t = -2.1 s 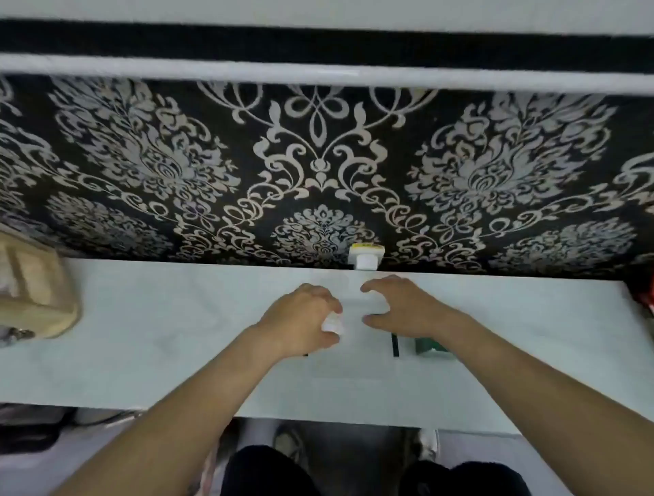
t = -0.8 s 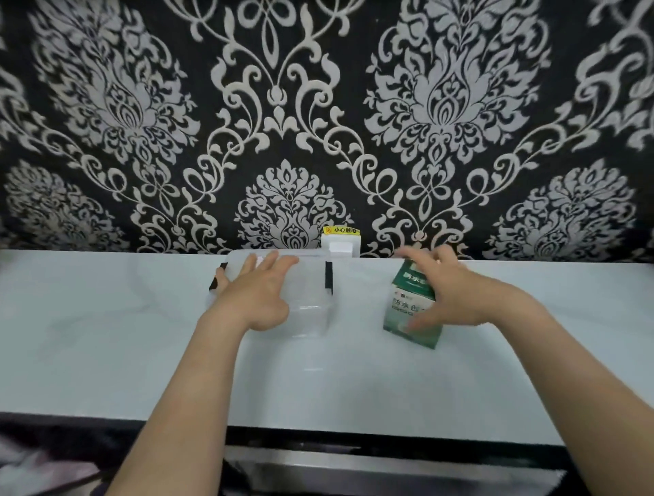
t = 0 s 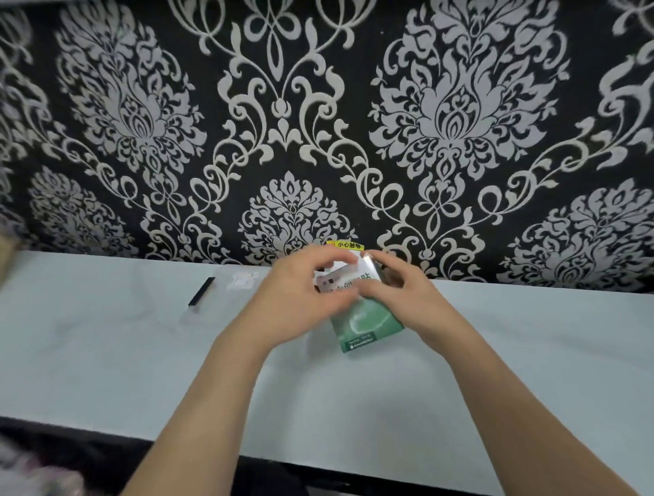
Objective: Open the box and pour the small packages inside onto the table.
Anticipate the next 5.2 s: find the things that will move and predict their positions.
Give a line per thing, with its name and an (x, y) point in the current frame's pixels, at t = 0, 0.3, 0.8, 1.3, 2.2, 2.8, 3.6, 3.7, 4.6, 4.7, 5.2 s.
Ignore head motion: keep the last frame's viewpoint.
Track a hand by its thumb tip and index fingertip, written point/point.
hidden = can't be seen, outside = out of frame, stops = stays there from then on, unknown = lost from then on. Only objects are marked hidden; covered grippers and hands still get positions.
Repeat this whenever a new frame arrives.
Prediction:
green and white bandage carton: (360, 309) (376, 305) (377, 299) (381, 296) (393, 308) (400, 329) (391, 302) (387, 298) (387, 304) (389, 304) (388, 292)
left hand: (348, 289)/(358, 265) (368, 267)/(367, 264) (367, 276)/(360, 276) (365, 267)/(364, 272) (394, 293)/(395, 272) (386, 296)/(377, 260) (349, 241)/(315, 217) (351, 245)/(324, 233) (392, 296)/(360, 257) (391, 286)/(361, 259) (359, 278)/(355, 271)
right hand: (353, 281)/(350, 254) (367, 268)/(360, 261) (372, 267)/(376, 264) (384, 291)/(381, 260) (389, 296)/(383, 240) (387, 301)/(375, 281) (399, 314)/(384, 249) (393, 316)/(382, 247) (408, 269)/(423, 293) (410, 272)/(431, 291) (411, 267)/(409, 278)

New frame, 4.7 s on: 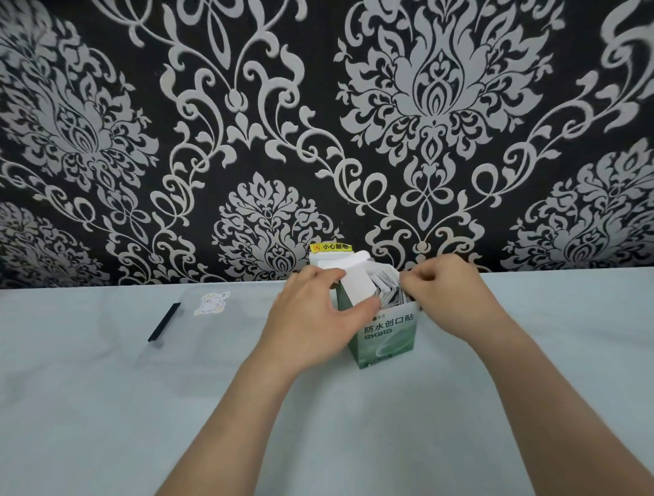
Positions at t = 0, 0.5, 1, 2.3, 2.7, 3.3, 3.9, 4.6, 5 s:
green and white bandage carton: (380, 317) (378, 303) (302, 306) (336, 290) (336, 275) (305, 271) (348, 268) (339, 258) (339, 259)
pile of bandage packets: hidden hidden hidden (216, 290) (249, 343) (305, 395) stops
left hand: (381, 296)/(345, 265) (344, 289)/(339, 280) (247, 313)/(252, 299) (211, 267)/(216, 263) (260, 330)/(275, 319) (289, 283)/(289, 284) (232, 280)/(253, 274) (305, 270)/(313, 266) (327, 271)/(333, 271)
right hand: (403, 275)/(429, 296) (403, 269)/(403, 282) (305, 331)/(317, 262) (337, 312)/(332, 242) (346, 300)/(344, 231) (314, 314)/(308, 244) (347, 310)/(351, 241) (359, 295)/(348, 227) (352, 301)/(342, 238)

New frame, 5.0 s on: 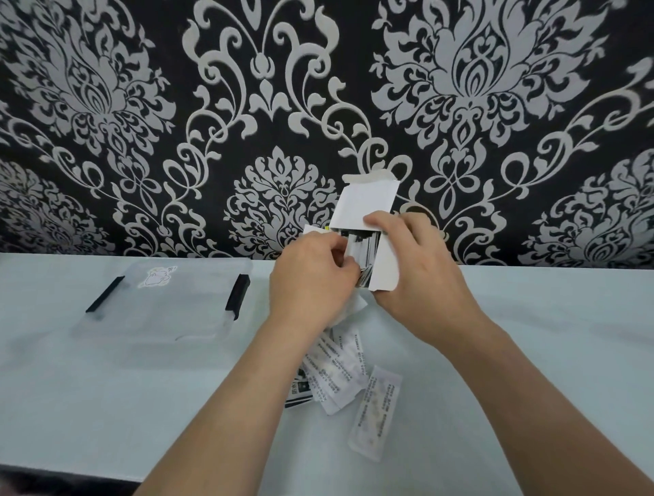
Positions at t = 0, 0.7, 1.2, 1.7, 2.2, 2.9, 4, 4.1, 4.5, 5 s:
green and white bandage carton: (364, 240) (387, 259) (364, 244) (364, 241) (395, 243) (427, 229) (385, 242) (384, 244) (366, 256) (358, 258)
pile of bandage packets: (335, 373) (335, 373) (335, 373) (335, 373) (335, 373) (380, 360) (383, 363) (385, 363) (382, 374) (382, 374)
left hand: (350, 252)/(356, 253) (311, 263)/(320, 248) (294, 269)/(324, 258) (318, 235)/(338, 222) (343, 317)/(361, 310) (433, 360)/(430, 340) (391, 348)/(374, 297) (401, 358)/(390, 303) (344, 254)/(345, 246) (339, 249)/(341, 252)
right hand: (372, 285)/(370, 218) (385, 296)/(398, 226) (374, 285)/(380, 208) (364, 285)/(377, 213) (391, 286)/(412, 219) (441, 269)/(447, 201) (394, 274)/(409, 206) (393, 276)/(406, 207) (376, 291)/(383, 216) (373, 294)/(357, 250)

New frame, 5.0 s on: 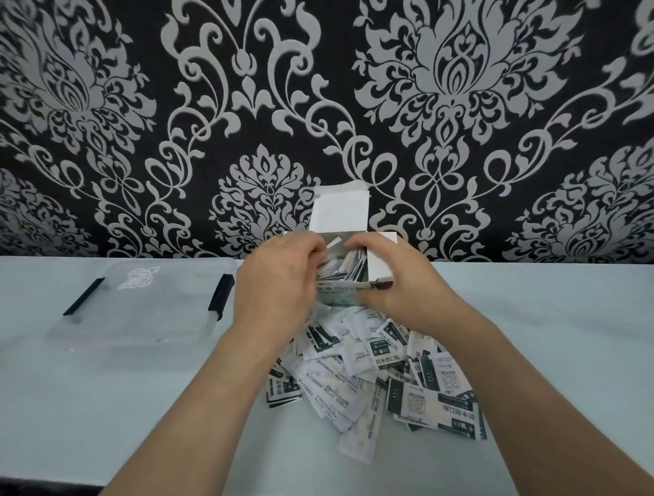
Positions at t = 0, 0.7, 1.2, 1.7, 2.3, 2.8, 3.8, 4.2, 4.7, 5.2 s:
green and white bandage carton: (342, 256) (348, 252) (332, 249) (359, 242) (336, 250) (357, 240) (342, 242) (342, 271) (352, 272) (405, 237)
bunch of bandage packets: hidden hidden hidden hidden hidden hidden (335, 256) (344, 268) (354, 282) (363, 295)
left hand: (323, 248)/(325, 251) (315, 284)/(329, 269) (336, 264)/(349, 260) (292, 245)/(302, 247) (325, 258)/(327, 258) (286, 243)/(296, 249) (303, 254)/(311, 243) (307, 296)/(317, 292) (300, 299)/(306, 292) (354, 291)/(332, 268)
right hand: (358, 292)/(341, 248) (361, 284)/(362, 231) (353, 290)/(337, 225) (360, 281)/(374, 214) (359, 289)/(349, 226) (362, 281)/(369, 231) (365, 264)/(367, 253) (375, 287)/(379, 292) (379, 301)/(384, 302) (394, 267)/(410, 298)

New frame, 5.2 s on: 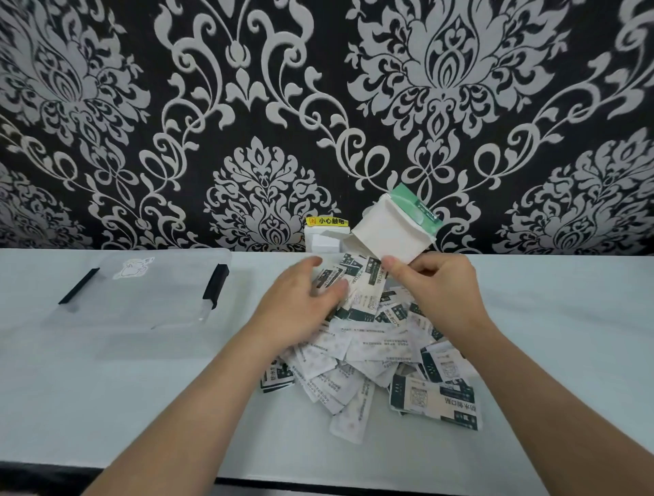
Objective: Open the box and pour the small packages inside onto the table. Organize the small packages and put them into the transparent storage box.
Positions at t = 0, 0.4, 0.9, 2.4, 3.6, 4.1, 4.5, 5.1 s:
green and white bandage carton: (396, 227) (418, 214) (415, 213) (451, 249) (350, 245) (335, 238) stops
transparent storage box: (141, 311) (141, 311) (141, 311) (141, 311) (164, 314) (184, 322) (189, 322) (170, 313)
transparent lid with sticker: (147, 283) (147, 283) (147, 283) (147, 283) (162, 281) (184, 295) (189, 296) (157, 270)
bunch of bandage packets: (356, 284) (371, 278) (377, 264) (403, 316) hidden hidden hidden hidden
left hand: (346, 280)/(326, 259) (366, 307)/(357, 264) (381, 285)/(376, 263) (393, 273)/(391, 286) (93, 270)/(108, 252) (109, 283)/(108, 274) (106, 318)/(131, 297) (86, 265)/(69, 235)
right hand: (385, 256)/(401, 286) (412, 233)/(420, 272) (418, 233)/(419, 261) (480, 233)/(501, 240) (398, 212)/(394, 229) (243, 270)/(248, 270) (270, 278)/(253, 266) (246, 254)/(223, 253)

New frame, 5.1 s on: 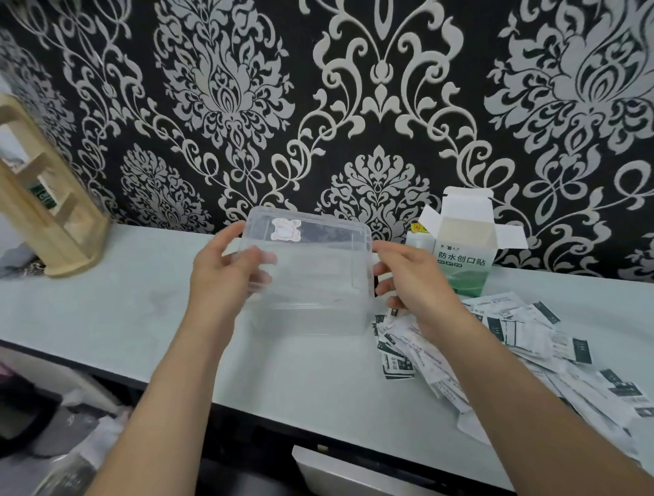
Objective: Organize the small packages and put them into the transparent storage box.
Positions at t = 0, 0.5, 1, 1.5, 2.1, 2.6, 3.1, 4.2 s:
transparent storage box: (312, 297) (314, 299) (299, 296) stops
transparent lid with sticker: (307, 258) (218, 283) (218, 290) stops
small stack of bandage packets: hidden hidden hidden (451, 317) (466, 306) (448, 270) (496, 276) (508, 285)
left hand: (255, 248)/(244, 222) (212, 309)/(229, 291) (372, 297)/(383, 292) (453, 370)/(442, 330) (430, 289)/(445, 280) (445, 282)/(442, 244) (454, 267)/(462, 251) (465, 312)/(475, 305)
right hand: (380, 252)/(359, 250) (373, 283)/(367, 257) (399, 319)/(390, 291) (466, 326)/(445, 306) (485, 310)/(450, 280) (452, 269)/(429, 267) (485, 279)/(463, 269) (521, 298)/(498, 293)

